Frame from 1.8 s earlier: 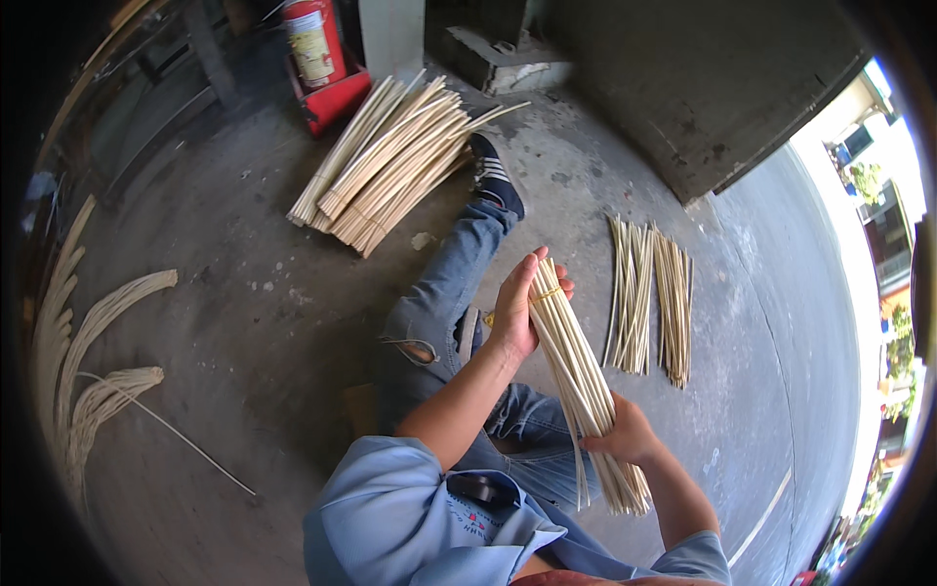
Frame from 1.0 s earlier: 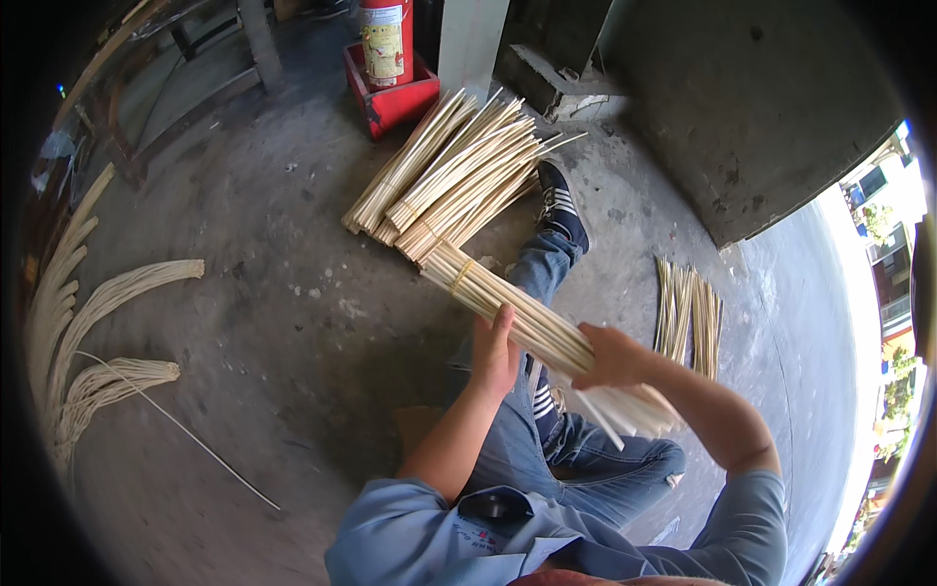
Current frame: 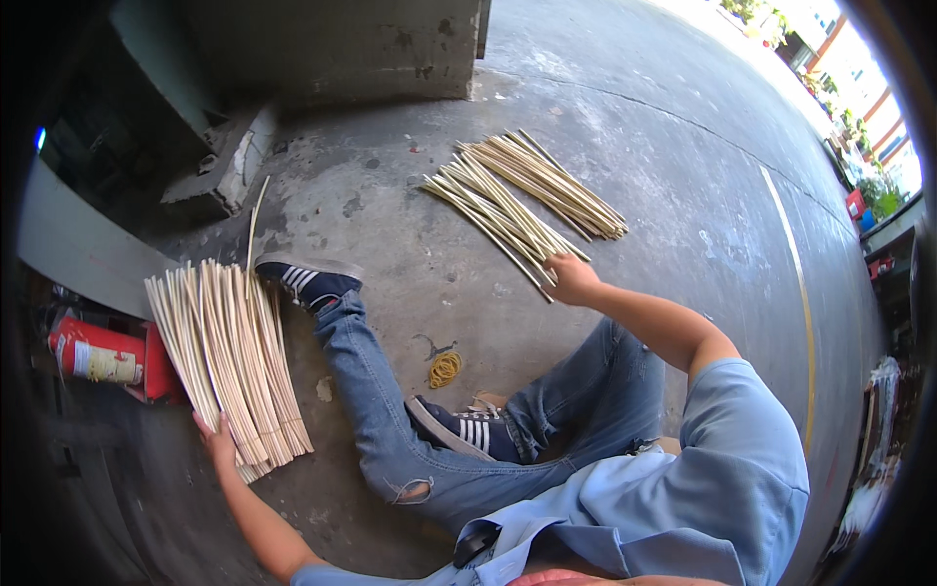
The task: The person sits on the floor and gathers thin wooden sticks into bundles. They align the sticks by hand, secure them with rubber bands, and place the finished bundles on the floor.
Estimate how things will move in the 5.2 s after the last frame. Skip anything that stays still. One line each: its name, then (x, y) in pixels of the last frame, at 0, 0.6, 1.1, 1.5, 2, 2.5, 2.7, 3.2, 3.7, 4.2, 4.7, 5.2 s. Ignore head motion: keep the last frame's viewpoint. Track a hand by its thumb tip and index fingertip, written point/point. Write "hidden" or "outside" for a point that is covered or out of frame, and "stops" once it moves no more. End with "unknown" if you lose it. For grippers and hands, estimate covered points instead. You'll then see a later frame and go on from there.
loose bunch of pale wooden sticks: (549, 182) (555, 172) (562, 179) (564, 182) (575, 162) (488, 285) (490, 310) (478, 291) (512, 322) (504, 324) (509, 318) (514, 316)
left hand: (217, 398)/(182, 390) (453, 284)/(446, 275) (477, 301)/(475, 297) (476, 326)/(476, 321) (501, 323)/(496, 315) (568, 301)/(512, 241) (539, 323)/(492, 283) (489, 307)/(473, 294) (505, 356)/(500, 342) (495, 352)/(487, 340) (506, 350)/(498, 342) (508, 353)/(501, 340)
right hand: (543, 288)/(546, 267) (557, 223)/(579, 181) (585, 216)/(588, 205) (594, 217)/(595, 204) (613, 224)/(613, 211) (505, 326)/(508, 292) (500, 346)/(493, 304) (496, 376)/(483, 359) (502, 333)/(503, 341) (506, 318)/(501, 320) (510, 308)/(496, 316) (504, 330)/(505, 335)

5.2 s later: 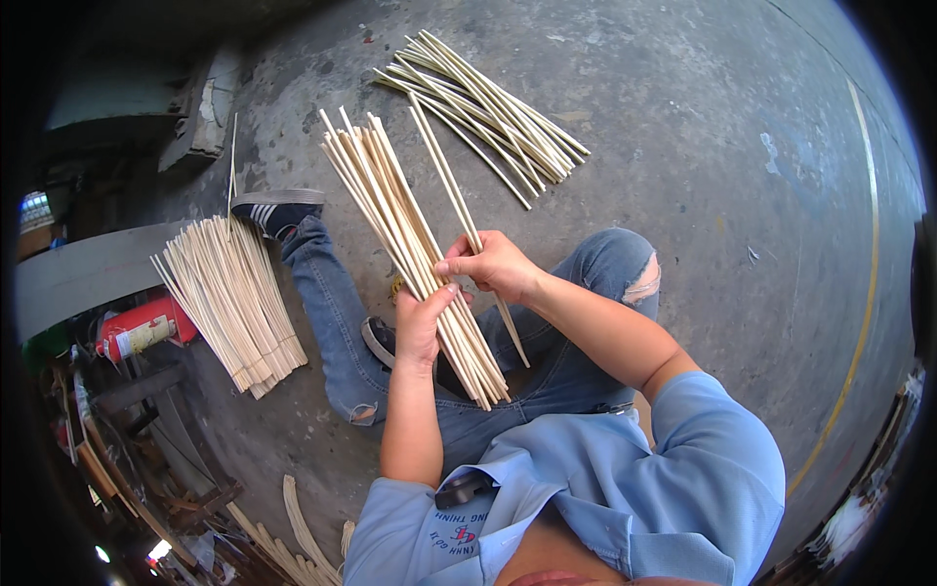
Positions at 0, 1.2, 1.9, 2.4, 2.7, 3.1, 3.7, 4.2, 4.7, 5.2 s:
loose bunch of pale wooden sticks: (422, 264) (417, 270) (431, 259) (434, 253) (433, 258) (438, 257) (441, 260) (441, 258) stops
left hand: (450, 287)/(448, 267) (429, 281)/(431, 267) (448, 281)/(439, 259) (459, 282)/(449, 258) (435, 274)/(434, 263) (445, 278)/(448, 258) (440, 279)/(442, 263) (446, 276)/(441, 257) (437, 276)/(439, 260) (435, 274)/(432, 262)
right hand: (442, 261)/(450, 263) (451, 237)/(450, 240) (436, 270)/(442, 271) (436, 274)/(446, 271) (445, 254)/(445, 258) (438, 267)/(441, 264) (439, 249)/(439, 257) (440, 263)/(443, 261) (435, 264)/(441, 262) (442, 255)/(442, 255)

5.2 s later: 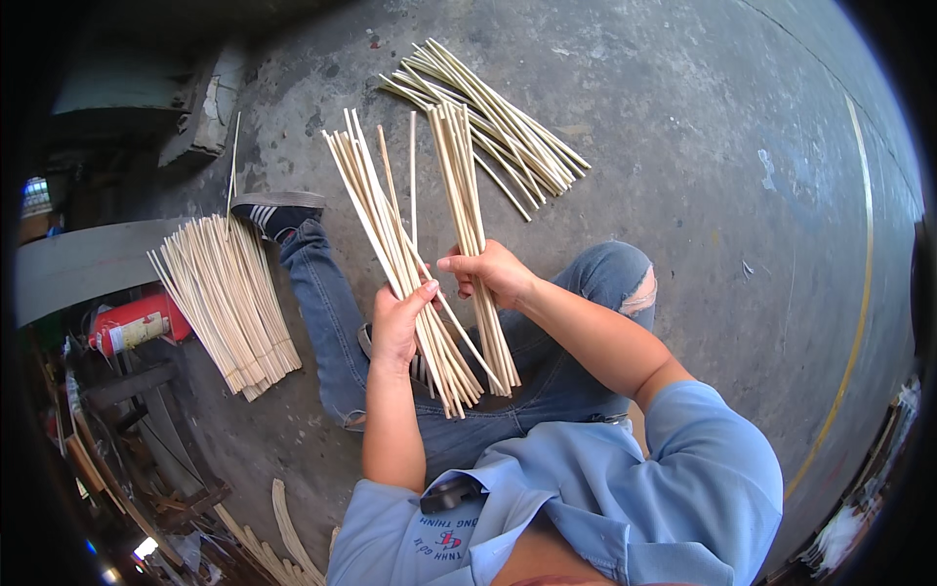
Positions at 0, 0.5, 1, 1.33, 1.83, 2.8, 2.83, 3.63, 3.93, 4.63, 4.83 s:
left hand: (434, 283)/(431, 271) (437, 279)/(437, 271) (434, 274)/(445, 266) (449, 279)/(450, 268) (446, 283)/(449, 269) (444, 287)/(442, 280) (447, 287)/(445, 278) (441, 274)/(451, 266) (455, 277)/(455, 268) (447, 280)/(447, 279) (449, 280)/(449, 281)

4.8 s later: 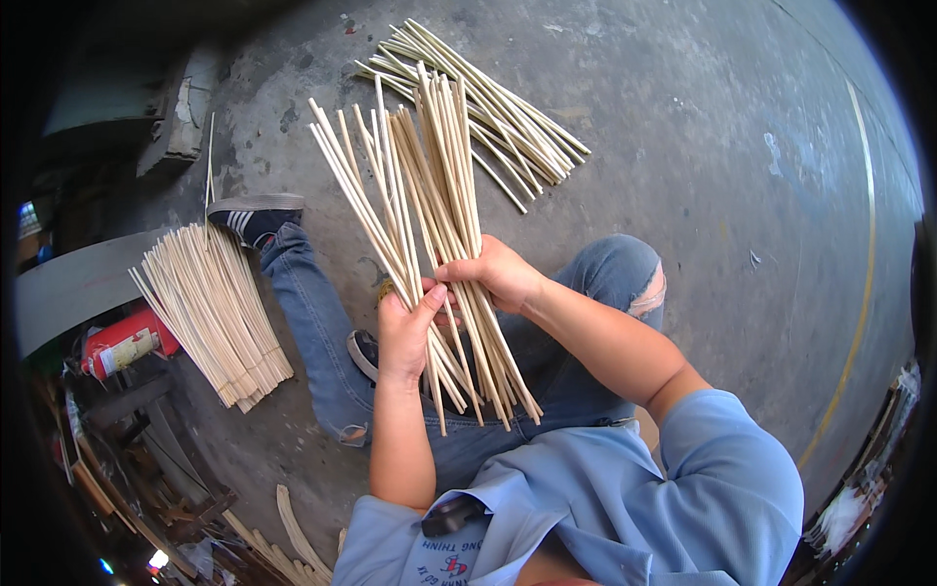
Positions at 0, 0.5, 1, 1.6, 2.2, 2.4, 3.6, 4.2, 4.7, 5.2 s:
loose bunch of pale wooden sticks: (442, 256) (472, 244) (460, 246) (460, 276) (420, 277) (419, 275) stops
single brownish wooden stick: hidden (349, 226) (279, 108) stops
left hand: (439, 286)/(438, 286) (375, 255)/(376, 254) (198, 178)/(201, 186) (479, 276)/(477, 261) (451, 301)/(447, 276) (451, 301)/(446, 277) (440, 302)/(436, 279) stops
right hand: (441, 272)/(431, 262) (446, 259)/(446, 250) (443, 260)/(442, 251) (434, 253)/(438, 262) (428, 276)/(444, 270) (429, 275)/(441, 275) (426, 269)/(431, 273) (438, 252)/(439, 253) (427, 262)/(430, 263) (427, 285)/(435, 279)

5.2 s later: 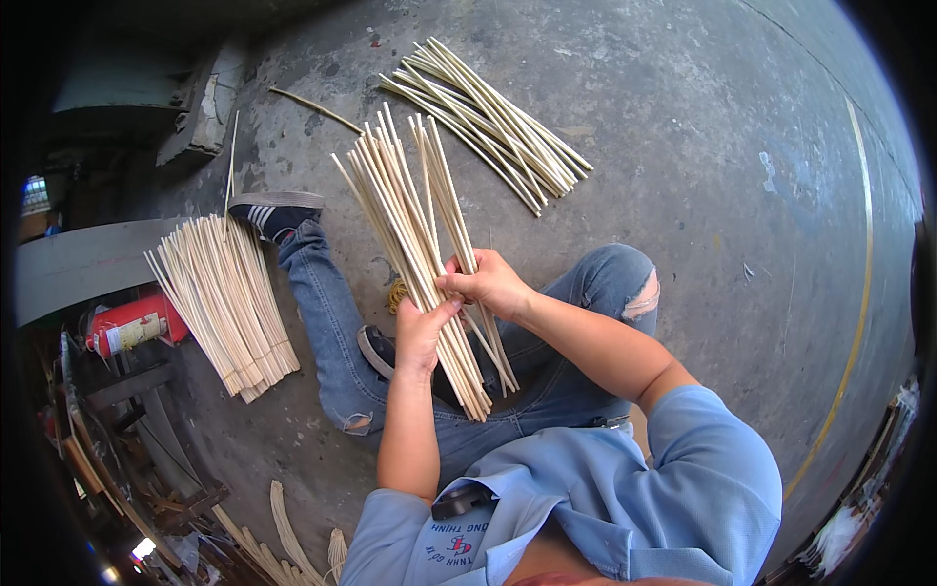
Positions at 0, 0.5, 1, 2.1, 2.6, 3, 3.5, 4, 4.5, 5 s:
loose bunch of pale wooden sticks: (432, 267) (440, 265) (438, 266) (442, 270) stops
left hand: (456, 298)/(449, 276) (453, 297)/(454, 281) (453, 299)/(447, 280) (445, 295)/(446, 279) (450, 296)/(446, 284) (448, 292)/(448, 279) (448, 292)/(449, 272) (442, 292)/(442, 282) (454, 290)/(452, 277) (442, 285)/(442, 276)
right hand: (440, 281)/(448, 277) (442, 274)/(446, 273) (440, 274)/(444, 271) (447, 275)/(445, 267) (447, 269)/(448, 263) (454, 267)/(448, 266) (443, 280)/(445, 272) (454, 263)/(451, 264) (445, 276)/(444, 262) (448, 269)/(449, 258)

